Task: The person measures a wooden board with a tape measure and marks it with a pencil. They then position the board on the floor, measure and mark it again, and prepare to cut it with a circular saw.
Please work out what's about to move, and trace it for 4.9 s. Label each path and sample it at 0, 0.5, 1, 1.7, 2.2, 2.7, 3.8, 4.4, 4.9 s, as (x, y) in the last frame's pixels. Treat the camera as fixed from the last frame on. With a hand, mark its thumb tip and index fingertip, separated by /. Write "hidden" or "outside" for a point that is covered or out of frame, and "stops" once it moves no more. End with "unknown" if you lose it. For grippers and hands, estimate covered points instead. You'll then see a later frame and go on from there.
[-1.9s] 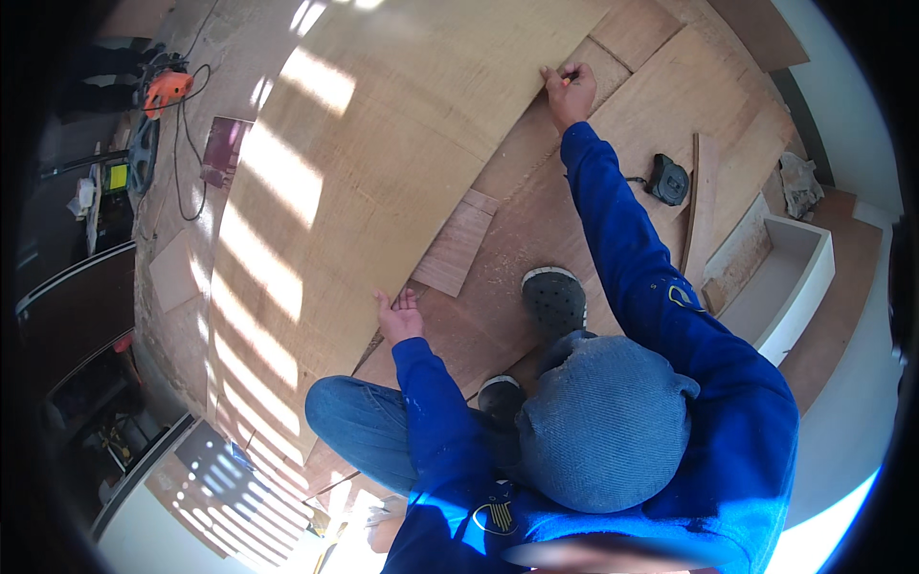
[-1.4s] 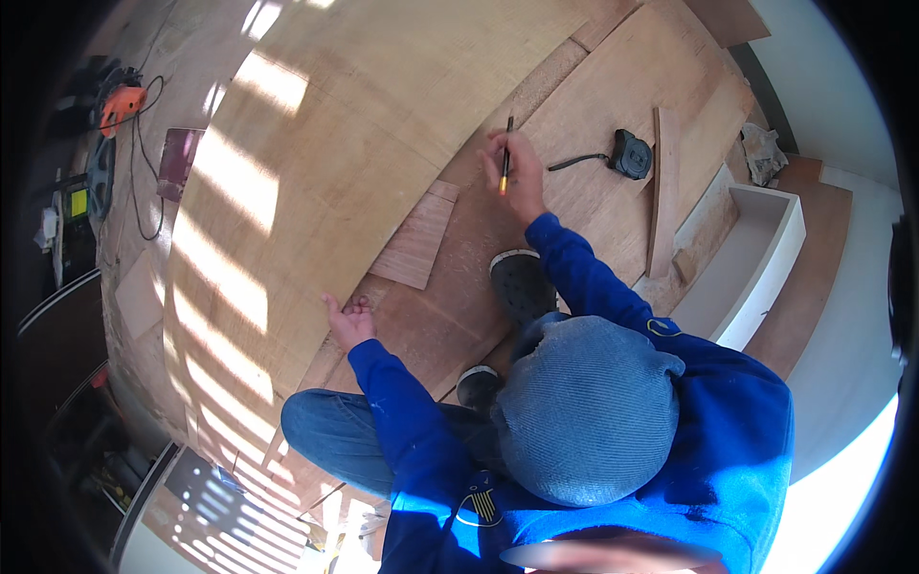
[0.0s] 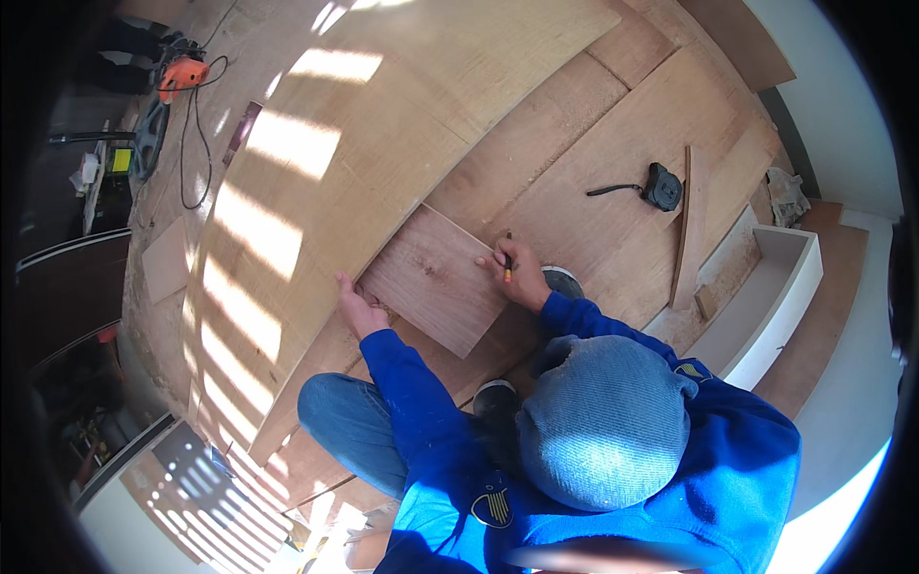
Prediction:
large yellowish plywood sheet: (339, 175) (352, 186) (350, 157) (345, 164) (349, 162) (367, 181) (395, 141) (383, 153) (375, 174)
small pinkish plywood square: (437, 277) (456, 281) (437, 260) (461, 263) stops
black and yellow pencil: (508, 258) (543, 269) (515, 252) (561, 110) (553, 94) (572, 119) (575, 128) (587, 132) (575, 86)
left hand: (335, 269)/(348, 273) (349, 276)/(358, 275) (344, 246)/(351, 254) (313, 298)/(332, 292) (324, 301)/(328, 297) (341, 316)/(346, 313) (334, 318)/(346, 314) (332, 329)/(349, 347) (321, 213)/(306, 212)
right hand: (478, 257)/(504, 264) (516, 265)/(538, 275) (489, 250)/(507, 254) (529, 105)/(549, 100) (527, 93)/(541, 97) (548, 110)/(555, 115) (552, 116)/(561, 125) (561, 119)/(569, 127) (554, 80)/(563, 75)

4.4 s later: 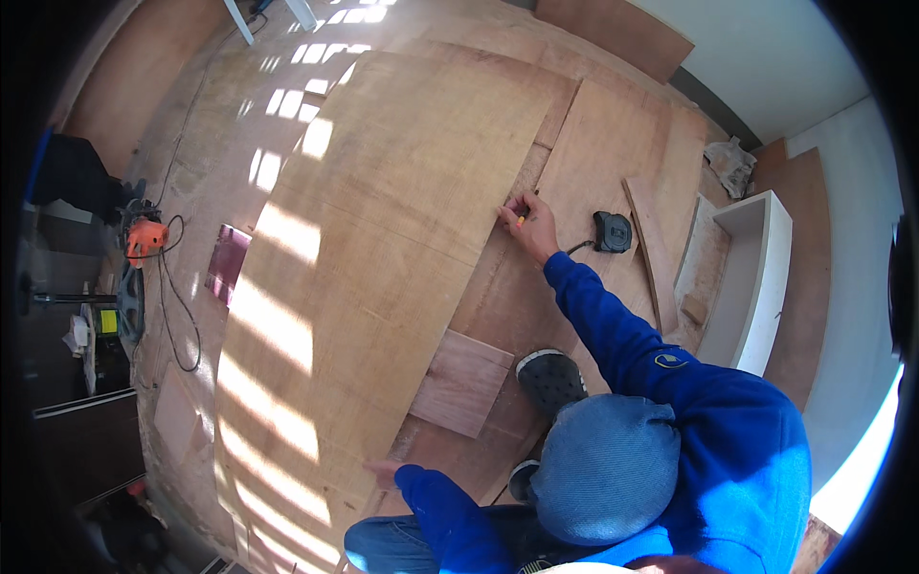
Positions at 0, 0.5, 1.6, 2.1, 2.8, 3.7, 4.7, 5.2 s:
large yellowish plywood sheet: (352, 287) (338, 305) stops
black and yellow pencil: (527, 210) (500, 174) (465, 174) (475, 174) (460, 156) (129, 267) (185, 141) (351, 168)
orange circular saw: (144, 234) (144, 234) (144, 234) (144, 234) (144, 234) (134, 230) (198, 173) (347, 194)
left hand: (358, 460)/(380, 471) (314, 364)/(300, 364) (345, 358)/(321, 356) (356, 360)/(329, 357) (237, 337)/(233, 345) (252, 335)/(243, 343) (245, 329)/(242, 342) (233, 382)/(221, 382)
right hand: (500, 208)/(509, 211) (480, 177)/(486, 168) (454, 182)/(450, 171) (472, 194)/(460, 177) (461, 168)/(451, 154) (128, 262)/(127, 258) (182, 162)/(187, 154) (335, 192)/(350, 179)

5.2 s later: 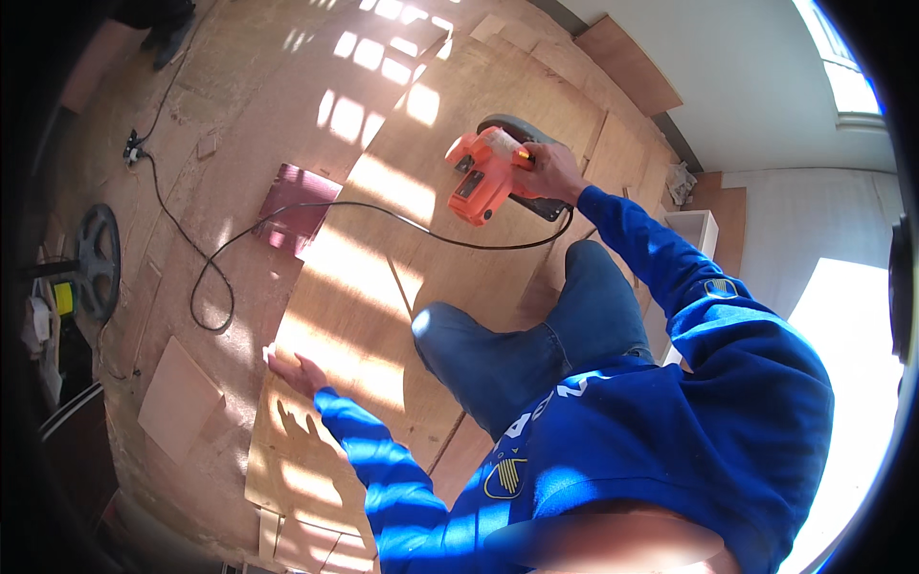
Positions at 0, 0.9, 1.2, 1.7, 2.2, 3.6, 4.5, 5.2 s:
black and yellow pencil: (527, 156) (645, 267) (648, 293) (619, 270) (611, 260) stops
orange circular saw: (498, 169) (513, 211) (513, 211) (513, 211) (513, 211) (513, 211) (513, 212) (489, 214)
left hand: (292, 344)/(270, 347) (451, 339)/(425, 333) (481, 285)/(433, 273) (481, 289)/(430, 278) (476, 290)/(425, 281) unknown
right hand: (513, 171)/(516, 162) (606, 263)/(605, 262) (622, 288)/(619, 288) (595, 260)/(595, 259) (590, 253)/(589, 249) (588, 259)/(583, 262) (507, 259)/(512, 233) (501, 257)/(504, 239)

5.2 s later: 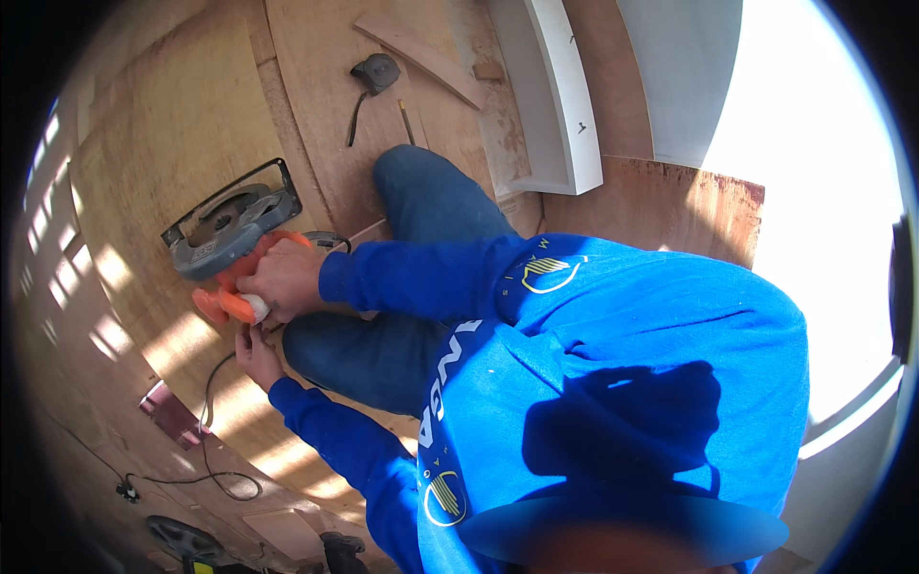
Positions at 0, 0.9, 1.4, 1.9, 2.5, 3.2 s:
orange circular saw: (241, 251) (256, 251) (297, 236) (286, 222) (268, 234) (353, 220)
left hand: (252, 325)/(250, 318) (238, 330)/(239, 327) (261, 300)/(274, 298) (256, 284)/(262, 294) (245, 307)/(252, 303) (334, 182)/(275, 192)
right hand: (274, 318)/(260, 294) (289, 313)/(272, 294) (356, 287)/(333, 271) (339, 282)/(321, 268) (320, 291)/(300, 277) (371, 295)/(357, 282)

